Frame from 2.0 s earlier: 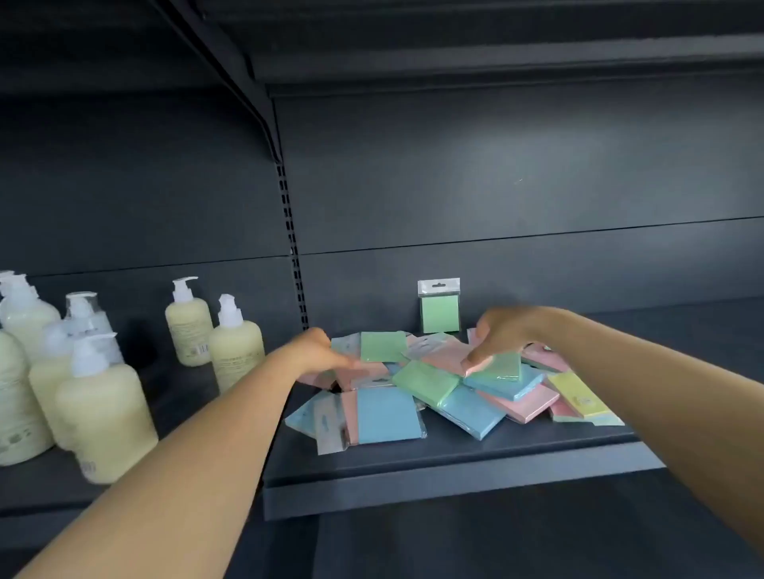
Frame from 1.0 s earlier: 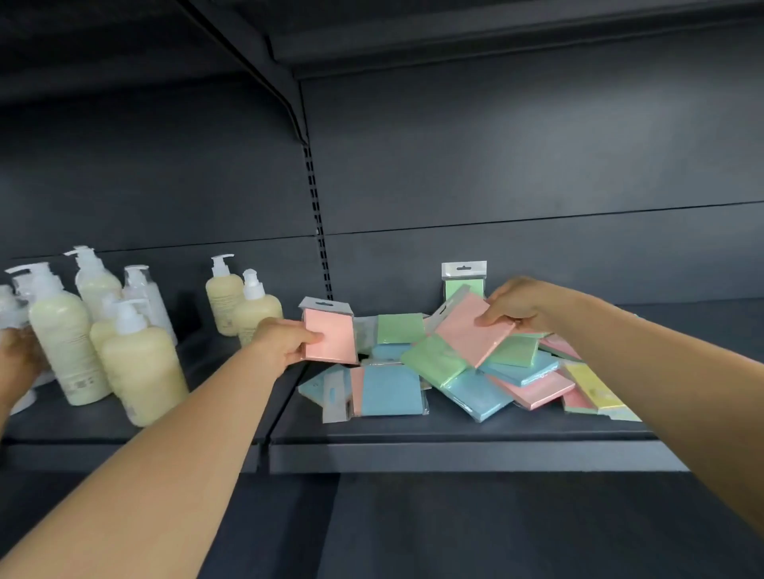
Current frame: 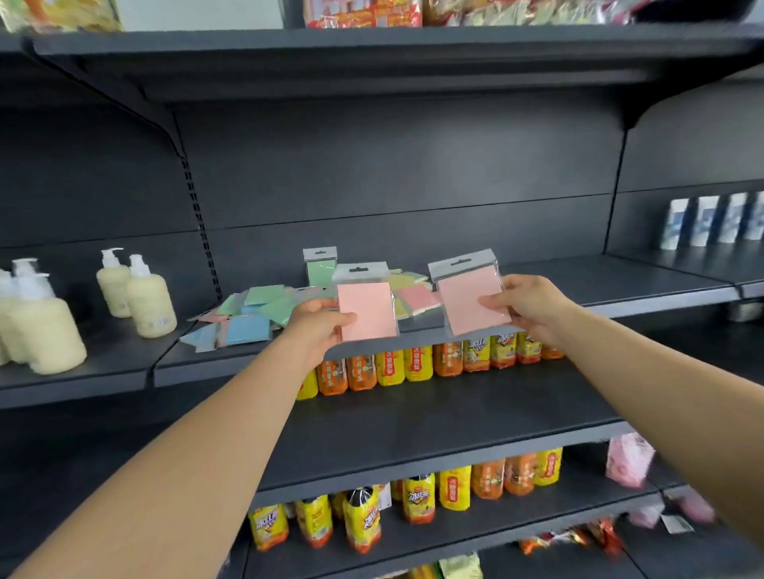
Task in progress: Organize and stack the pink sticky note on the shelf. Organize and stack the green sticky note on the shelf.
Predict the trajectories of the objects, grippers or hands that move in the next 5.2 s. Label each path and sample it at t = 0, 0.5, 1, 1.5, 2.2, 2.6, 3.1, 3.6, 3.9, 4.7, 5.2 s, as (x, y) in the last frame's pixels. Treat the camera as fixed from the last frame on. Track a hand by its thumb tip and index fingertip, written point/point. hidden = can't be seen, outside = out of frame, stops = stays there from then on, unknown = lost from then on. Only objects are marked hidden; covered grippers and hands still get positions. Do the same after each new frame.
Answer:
pink sticky note pack: (365, 307) (488, 268) (528, 256) (512, 249) (533, 253) (561, 255) (565, 262) (559, 266) stops
pink sticky note pack: (472, 296) (576, 262) (603, 259) (567, 256) (556, 267) hidden hidden hidden hidden hidden hidden
left hand: (355, 321)/(346, 305) (476, 279)/(468, 268) (518, 265)/(511, 259) (504, 256)/(497, 254) (527, 259)/(523, 254) (552, 259)/(553, 254) (555, 265)/(555, 264) (506, 260)/(493, 253) (445, 265)/(435, 254) (258, 287)/(248, 279) (269, 296)/(249, 290)
right hand: (479, 302)/(480, 295) (585, 265)/(584, 260) (612, 261)/(610, 257) (576, 258)/(573, 255) (565, 256)/(564, 256) (566, 257)/(563, 256) (567, 264)/(570, 261) (538, 255)/(539, 246) (483, 261)/(483, 249) (304, 284)/(308, 275) (283, 309)/(284, 300)

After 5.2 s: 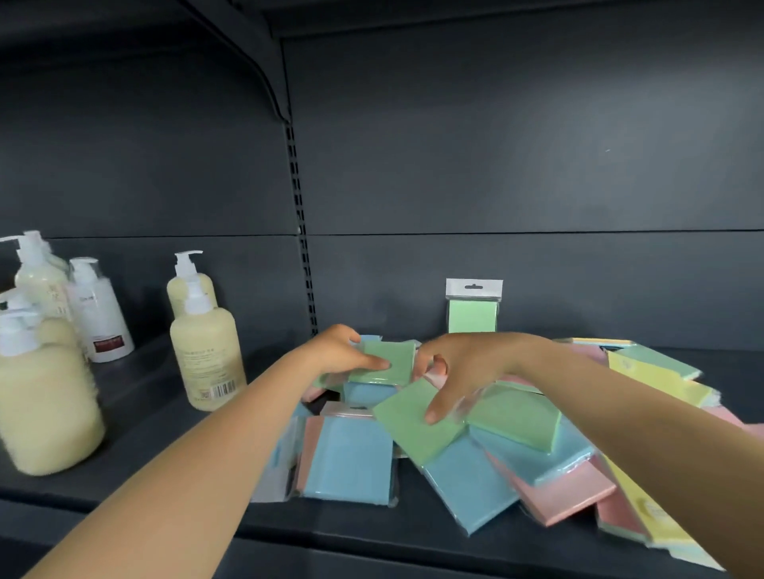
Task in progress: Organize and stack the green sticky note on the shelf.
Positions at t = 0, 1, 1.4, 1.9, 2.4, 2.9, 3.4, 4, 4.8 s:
green sticky note pack: (384, 362) (359, 312) (393, 310) (662, 455) outside outside outside outside outside
green sticky note pack: (418, 420) (439, 334) (530, 292) outside outside outside outside outside outside
left hand: (392, 367)/(358, 338) (361, 309)/(354, 298) (394, 302)/(398, 269) (579, 415)/(549, 373) outside outside outside outside outside
right hand: (423, 422)/(419, 387) (447, 330)/(429, 319) (547, 298)/(532, 274) outside outside outside outside outside outside

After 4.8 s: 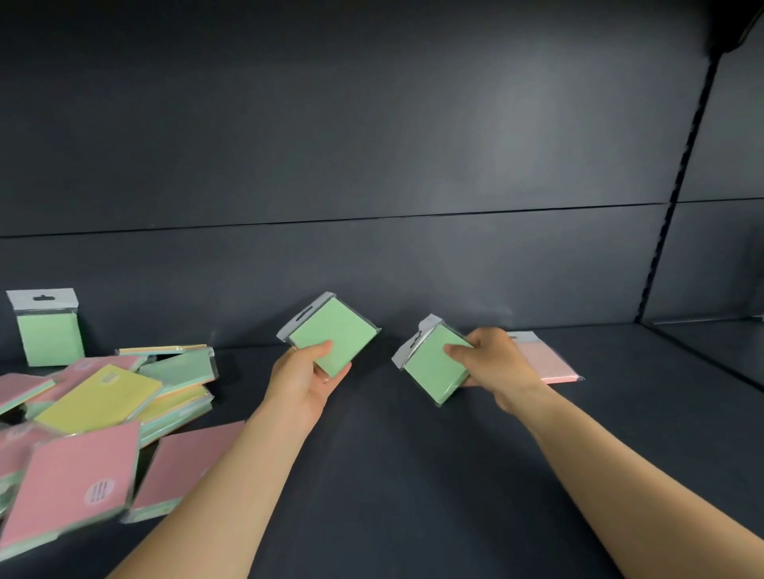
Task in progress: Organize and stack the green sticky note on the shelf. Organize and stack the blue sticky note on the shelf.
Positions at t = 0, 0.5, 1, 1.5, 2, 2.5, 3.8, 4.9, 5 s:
green sticky note pack: (332, 334) (356, 339) (420, 362) (431, 384) stops
left hand: (335, 344)/(330, 330) (353, 350)/(353, 336) (409, 371)/(414, 357) (416, 378)/(399, 368) outside outside outside outside outside
right hand: (449, 346)/(454, 356) (434, 361)/(470, 374) (437, 351)/(436, 351) (451, 377)/(469, 385) (110, 405)/(175, 347) outside outside outside outside

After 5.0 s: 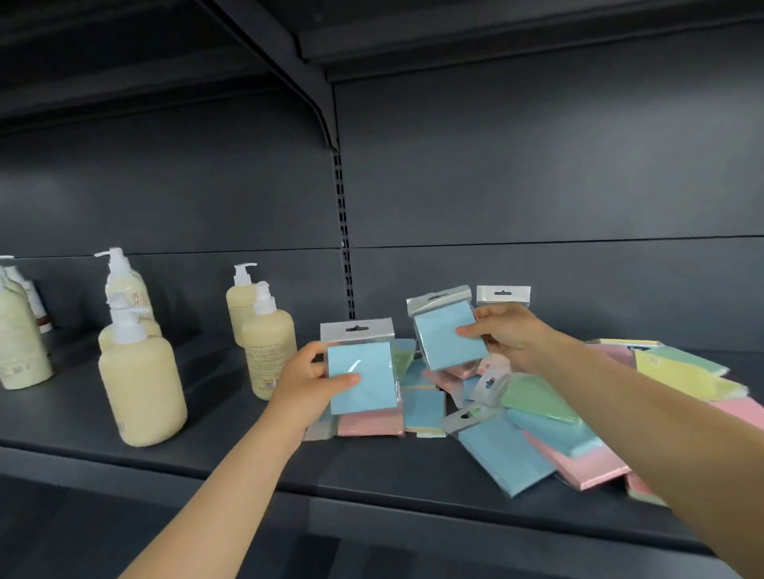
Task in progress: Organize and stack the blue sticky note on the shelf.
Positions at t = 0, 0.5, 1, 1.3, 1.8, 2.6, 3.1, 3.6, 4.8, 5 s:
blue sticky note pack: (361, 374) (522, 423) outside outside outside outside outside outside outside outside
blue sticky note pack: (448, 333) (693, 394) outside outside outside outside hidden hidden hidden hidden
left hand: (359, 378)/(346, 353) (504, 438)/(498, 401) outside outside outside outside outside outside outside outside
right hand: (458, 337)/(459, 326) (721, 395)/(705, 376) outside outside outside outside outside outside outside outside

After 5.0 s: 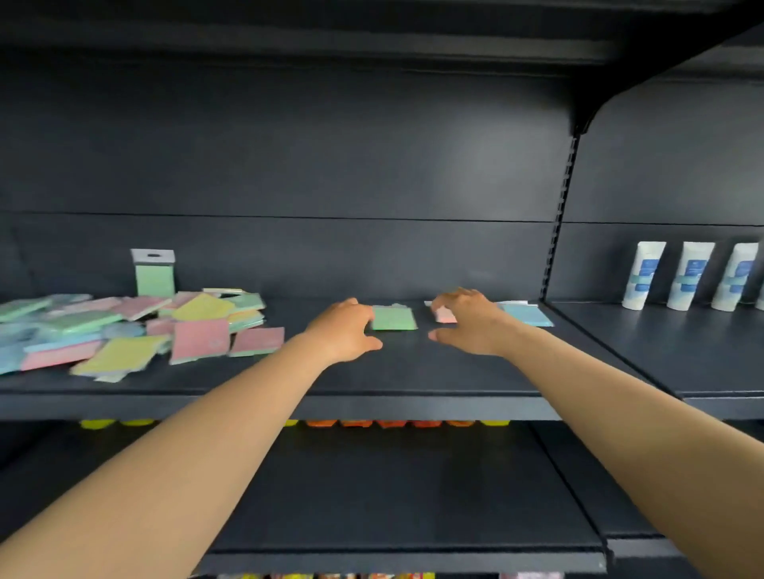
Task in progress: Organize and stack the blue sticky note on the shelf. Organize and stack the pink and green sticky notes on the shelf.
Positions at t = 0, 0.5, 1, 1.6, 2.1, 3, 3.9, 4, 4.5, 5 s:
pink sticky note pack: outside outside outside outside outside outside (205, 325) (250, 311) (332, 275) (378, 277)
green sticky note pack: (1, 310) (1, 310) (1, 310) (1, 310) (5, 310) (53, 268) (360, 349) (400, 340) (427, 329) (403, 324)
left hand: (382, 337)/(373, 317) (137, 341)/(149, 317) outside outside outside outside (201, 330)/(195, 316) (246, 320)/(239, 308) (328, 290)/(323, 285) (385, 291)/(377, 280)
right hand: (427, 332)/(430, 304) (197, 327)/(216, 294) (15, 322)/(48, 296) outside/(22, 289) outside/(45, 304) (59, 269)/(89, 266) (375, 354)/(386, 351) (411, 345)/(425, 345) (435, 333)/(438, 332) (422, 301)/(423, 308)

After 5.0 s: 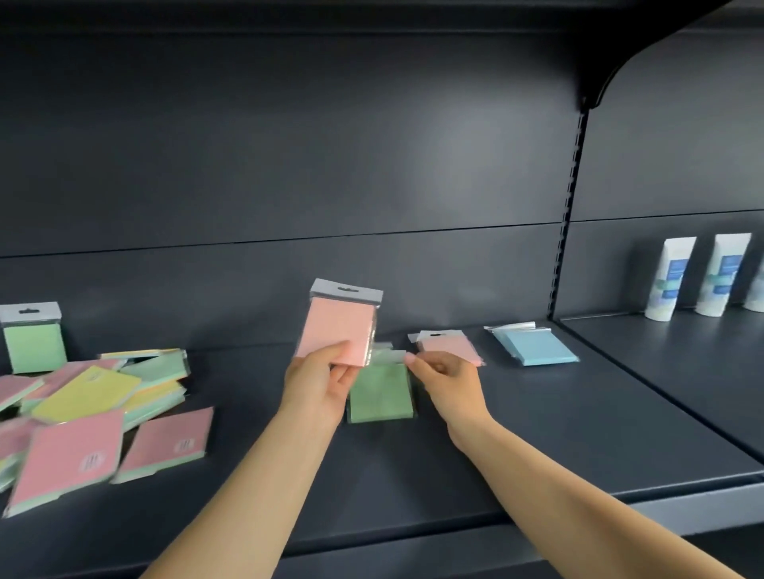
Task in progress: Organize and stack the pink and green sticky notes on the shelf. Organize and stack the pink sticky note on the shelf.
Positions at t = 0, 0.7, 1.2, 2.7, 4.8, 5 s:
pink sticky note pack: (339, 328) (491, 345) (465, 363) hidden hidden hidden
left hand: (351, 346)/(339, 330) (469, 359)/(462, 342) (433, 378)/(453, 369) outside unknown
right hand: (406, 353)/(408, 361) (506, 343)/(503, 338) (477, 353)/(476, 361) outside outside outside

